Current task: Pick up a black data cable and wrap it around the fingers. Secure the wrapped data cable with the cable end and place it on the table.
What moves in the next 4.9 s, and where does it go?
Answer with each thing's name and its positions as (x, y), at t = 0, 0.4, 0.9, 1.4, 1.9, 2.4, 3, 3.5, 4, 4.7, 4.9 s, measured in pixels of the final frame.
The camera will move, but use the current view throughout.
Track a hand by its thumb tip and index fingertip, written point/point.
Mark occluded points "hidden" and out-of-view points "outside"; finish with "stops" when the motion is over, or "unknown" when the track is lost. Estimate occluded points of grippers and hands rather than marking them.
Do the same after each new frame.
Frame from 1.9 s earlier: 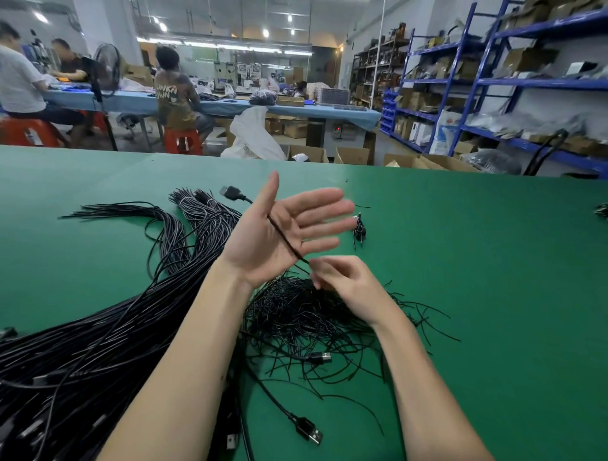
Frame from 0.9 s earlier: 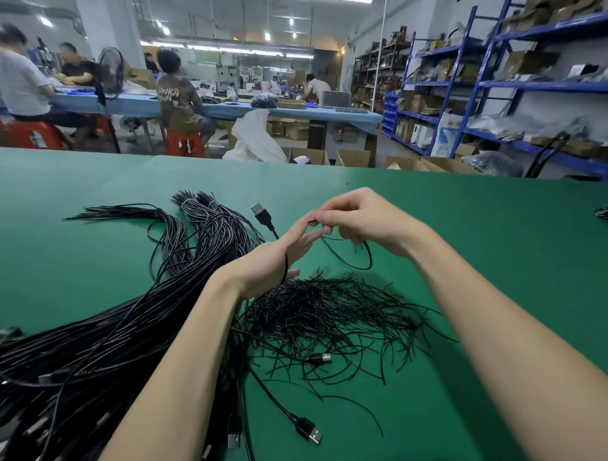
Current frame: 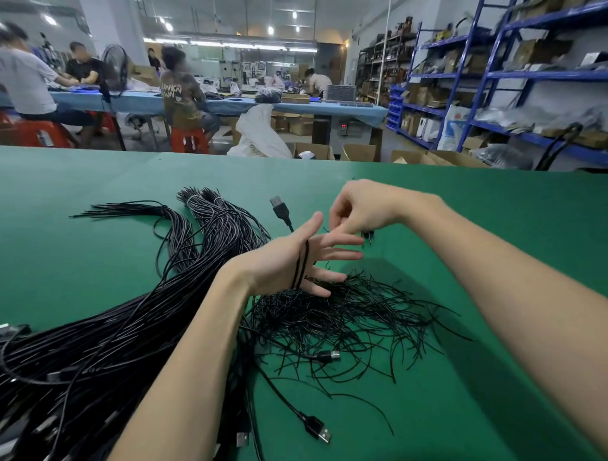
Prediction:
black USB data cable: (301, 264) (285, 246) (291, 239) (312, 254) (307, 246) (311, 253) (325, 253) (323, 248) (342, 255) (333, 243) (336, 245)
left hand: (323, 213)/(358, 242) (283, 194)/(308, 194) (296, 186)/(340, 189) (323, 213)/(345, 229) (311, 211)/(332, 232) (328, 223)/(348, 241) (352, 258)/(363, 284) (354, 252)/(352, 273) (346, 233)/(346, 252) (331, 229)/(330, 240) (332, 232)/(333, 241)
right hand: (325, 236)/(338, 237) (309, 211)/(305, 223) (312, 266)/(325, 286) (339, 217)/(331, 225) (319, 255)/(321, 251) (319, 259)/(322, 256) (311, 223)/(310, 217) (320, 223)/(314, 231) (332, 217)/(338, 231) (356, 228)/(348, 228) (351, 243)/(350, 236)

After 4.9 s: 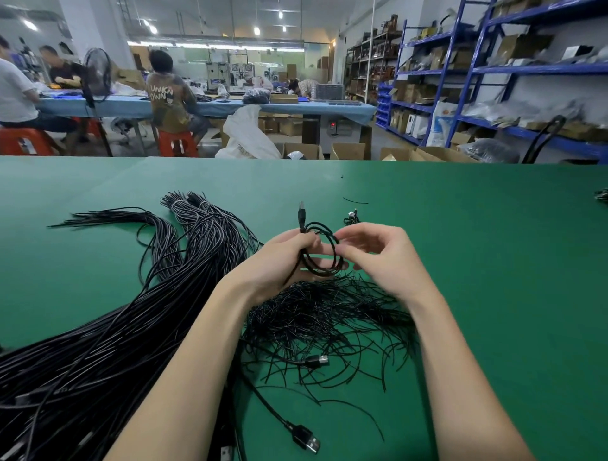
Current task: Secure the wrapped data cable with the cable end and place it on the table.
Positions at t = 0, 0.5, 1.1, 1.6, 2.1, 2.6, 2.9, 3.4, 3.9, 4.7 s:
black USB data cable: (320, 249) (323, 257) (304, 241) (289, 236) (329, 249) (332, 265) (337, 276) (297, 240) (296, 241) (331, 247)
left hand: (317, 235)/(317, 245) (324, 238)/(341, 243) (310, 232)/(324, 231) (295, 225)/(302, 232) (330, 247)/(339, 260) (340, 272)/(339, 273) (348, 275)/(353, 286) (299, 232)/(305, 232) (299, 232)/(307, 234) (324, 248)/(327, 251)
right hand: (335, 246)/(334, 239) (327, 236)/(321, 229) (306, 268)/(304, 265) (310, 230)/(318, 253) (321, 234)/(327, 242) (318, 230)/(336, 259) (326, 234)/(350, 263) (298, 276)/(305, 289) (304, 296)/(310, 303) (329, 233)/(332, 248)

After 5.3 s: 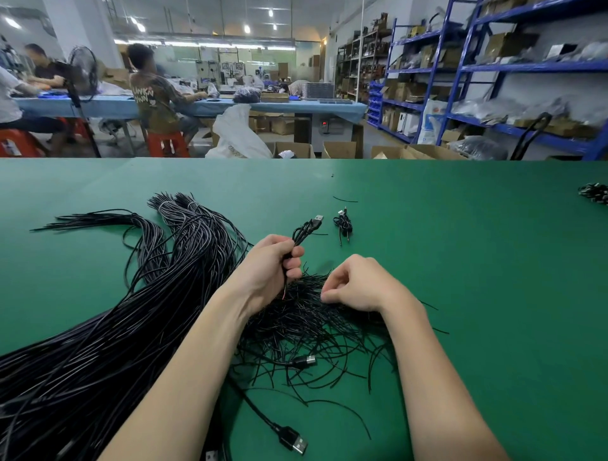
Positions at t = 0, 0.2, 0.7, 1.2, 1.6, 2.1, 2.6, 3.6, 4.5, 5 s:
black USB data cable: (298, 238) (297, 236) (304, 239) (314, 232) (322, 229) (322, 231) (316, 229) (319, 237) (319, 287) (294, 247)
black twist tie: hidden (327, 281) (311, 235) (308, 237) (314, 233) (314, 232) (310, 236) (312, 239) (324, 278) (308, 241)
left hand: (292, 245)/(290, 243) (290, 243)/(288, 242) (302, 239)/(305, 240) (308, 237)/(309, 239) (313, 239)/(313, 237) (315, 239)/(316, 236) (306, 232)/(309, 235) (311, 243)/(315, 231) (319, 288)/(323, 283) (307, 246)/(309, 242)
right hand: (321, 298)/(323, 299) (327, 281)/(327, 288) (322, 237)/(315, 228) (317, 246)/(312, 240) (316, 238)/(321, 239) (314, 246)/(314, 247) (315, 248)/(313, 253) (318, 249)/(312, 250) (324, 279)/(326, 277) (313, 250)/(314, 253)

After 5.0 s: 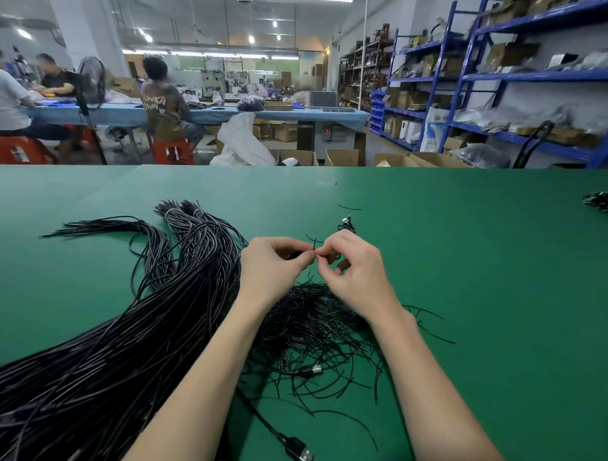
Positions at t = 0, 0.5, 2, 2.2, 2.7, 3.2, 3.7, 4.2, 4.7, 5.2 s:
black USB data cable: (300, 255) (310, 252) (335, 262) (312, 250) (316, 255) (304, 248) (313, 250) (306, 249) (310, 247) (304, 247)
black twist tie: (314, 249) (319, 249) (331, 265) (321, 251) (322, 258) (312, 249) (315, 257) (312, 250) stops
left hand: (313, 255)/(315, 250) (317, 250)/(323, 244) (330, 265)/(334, 255) (316, 246)/(316, 248) (321, 258)/(319, 249) (312, 246)/(312, 255) (314, 255)/(310, 254) (315, 244)/(316, 255) (315, 243)/(316, 244) (310, 248)/(309, 254)
right hand: (320, 259)/(321, 261) (319, 246)/(324, 246) (332, 268)/(326, 271) (330, 251)/(325, 250) (319, 260)/(319, 263) (319, 253)/(317, 251) (316, 262)/(313, 267) (311, 258)/(314, 251) (322, 244)/(320, 246) (321, 254)/(318, 251)

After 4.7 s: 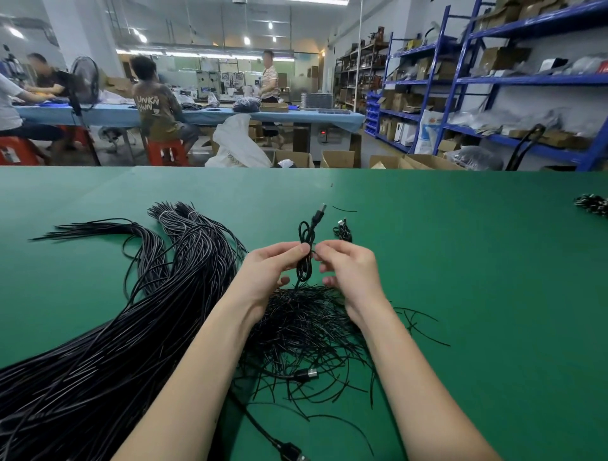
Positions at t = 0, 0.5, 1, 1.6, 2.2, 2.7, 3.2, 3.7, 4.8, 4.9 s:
black USB data cable: (305, 251) (299, 251) (304, 251) (295, 248) (291, 251) (303, 245) (298, 240) (300, 249) (313, 248) (326, 244)
black twist tie: (312, 251) (309, 254) (306, 255) (300, 249) (300, 253) (311, 247) (303, 240) (306, 250) (316, 250) (328, 246)
left hand: (311, 247)/(311, 247) (305, 252)/(304, 257) (309, 252)/(314, 260) (301, 241)/(304, 251) (301, 245)/(303, 255) (304, 242)/(305, 243) (302, 236)/(308, 244) (305, 251)/(301, 246) (288, 249)/(293, 245) (283, 248)/(290, 245)
right hand: (317, 247)/(316, 249) (316, 258)/(313, 255) (307, 256)/(312, 256) (303, 251)/(304, 251) (307, 263)/(306, 254) (308, 250)/(312, 253) (310, 242)/(306, 241) (306, 250)/(306, 258) (315, 257)/(318, 251) (328, 251)/(330, 246)

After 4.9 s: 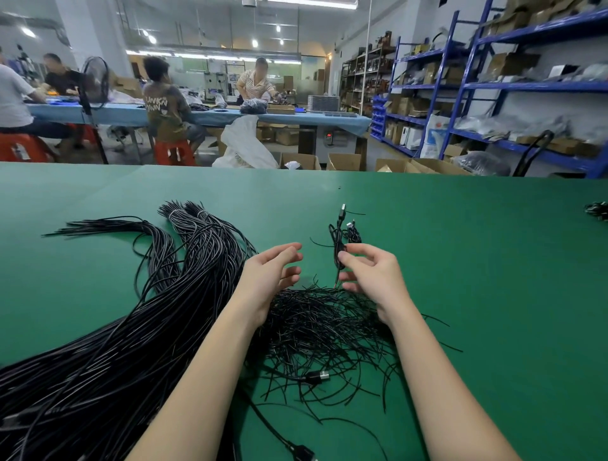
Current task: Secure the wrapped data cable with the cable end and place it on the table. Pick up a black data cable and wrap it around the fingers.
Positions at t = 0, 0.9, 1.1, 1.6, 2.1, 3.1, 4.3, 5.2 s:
black USB data cable: (338, 245) (318, 234) (317, 233) (342, 232) (345, 237) (345, 237) (345, 237) hidden
black USB data cable: hidden hidden hidden hidden hidden (274, 273) (322, 263) (317, 256)
left hand: (295, 249)/(301, 246) (293, 248)/(304, 248) (295, 249)/(305, 250) (297, 250)/(307, 250) (284, 251)/(291, 250) (277, 286)/(272, 287) (320, 267)/(321, 283) (326, 255)/(339, 257)
right hand: (339, 253)/(342, 247) (332, 249)/(329, 233) (314, 252)/(314, 237) (327, 257)/(343, 239) (314, 265)/(306, 264) (301, 280)/(294, 280) (332, 244)/(326, 249) (338, 224)/(333, 241)

